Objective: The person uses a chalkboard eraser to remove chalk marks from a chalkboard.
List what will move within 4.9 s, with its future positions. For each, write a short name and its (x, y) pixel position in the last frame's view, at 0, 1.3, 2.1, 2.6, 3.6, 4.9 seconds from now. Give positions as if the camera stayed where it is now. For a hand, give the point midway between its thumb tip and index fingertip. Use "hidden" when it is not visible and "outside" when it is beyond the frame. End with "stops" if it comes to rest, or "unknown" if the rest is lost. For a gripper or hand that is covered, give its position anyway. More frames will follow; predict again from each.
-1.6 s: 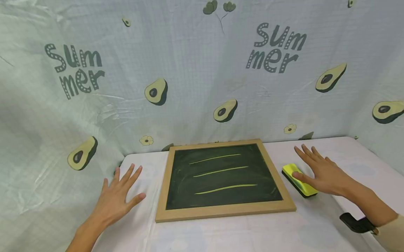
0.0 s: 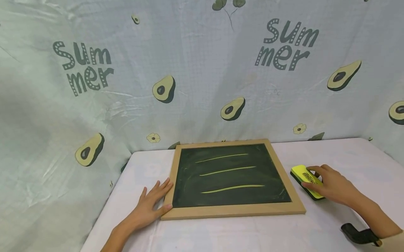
yellow chalkboard eraser: (308, 182) (277, 155) (261, 152) (255, 152) (234, 152) (198, 160)
right hand: (302, 177) (273, 152) (257, 150) (251, 149) (230, 150) (194, 159)

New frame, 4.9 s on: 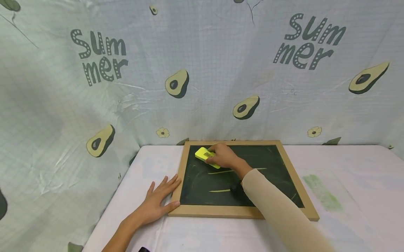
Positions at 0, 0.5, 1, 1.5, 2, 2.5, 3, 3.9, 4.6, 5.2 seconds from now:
yellow chalkboard eraser: (208, 157) (211, 157) (239, 153) (266, 152) (263, 152) (251, 153) (228, 154) (208, 158) (240, 155) (269, 159)
right hand: (204, 156) (207, 156) (234, 150) (261, 150) (258, 149) (246, 150) (223, 152) (203, 155) (234, 152) (262, 156)

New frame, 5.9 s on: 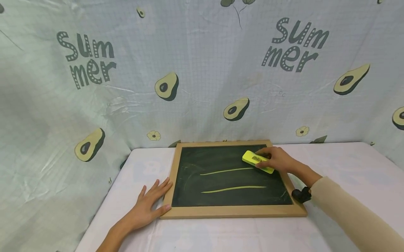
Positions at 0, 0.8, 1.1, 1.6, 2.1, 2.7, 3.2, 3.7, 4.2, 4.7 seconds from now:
yellow chalkboard eraser: (258, 162) (226, 166) (213, 167) (201, 171) (208, 170) (239, 166) (262, 165) (255, 165) (222, 164) (199, 168)
right hand: (252, 159) (221, 163) (208, 166) (196, 169) (202, 168) (233, 164) (256, 162) (248, 163) (216, 163) (194, 167)

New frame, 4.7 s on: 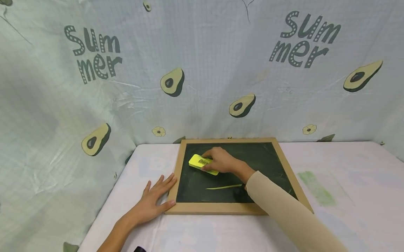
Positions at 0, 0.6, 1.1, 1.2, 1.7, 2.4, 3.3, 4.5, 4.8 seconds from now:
yellow chalkboard eraser: (204, 165) (205, 171) (233, 164) (241, 166) (271, 177) (267, 180) (218, 184) (254, 182) (271, 182)
right hand: (199, 163) (199, 170) (228, 162) (236, 163) (264, 173) (261, 177) (214, 180) (248, 180) (265, 179)

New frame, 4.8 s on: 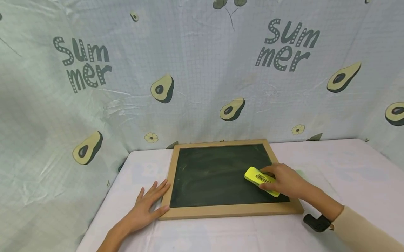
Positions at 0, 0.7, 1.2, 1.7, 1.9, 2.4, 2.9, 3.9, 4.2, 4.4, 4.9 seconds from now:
yellow chalkboard eraser: (262, 182) (258, 182) (229, 184) (200, 187) (195, 188) (195, 192) (216, 189) (255, 183) (266, 177) (288, 170) (309, 184)
right hand: (256, 180) (252, 179) (223, 182) (196, 184) (191, 186) (190, 191) (211, 188) (250, 180) (262, 173) (283, 165) (305, 179)

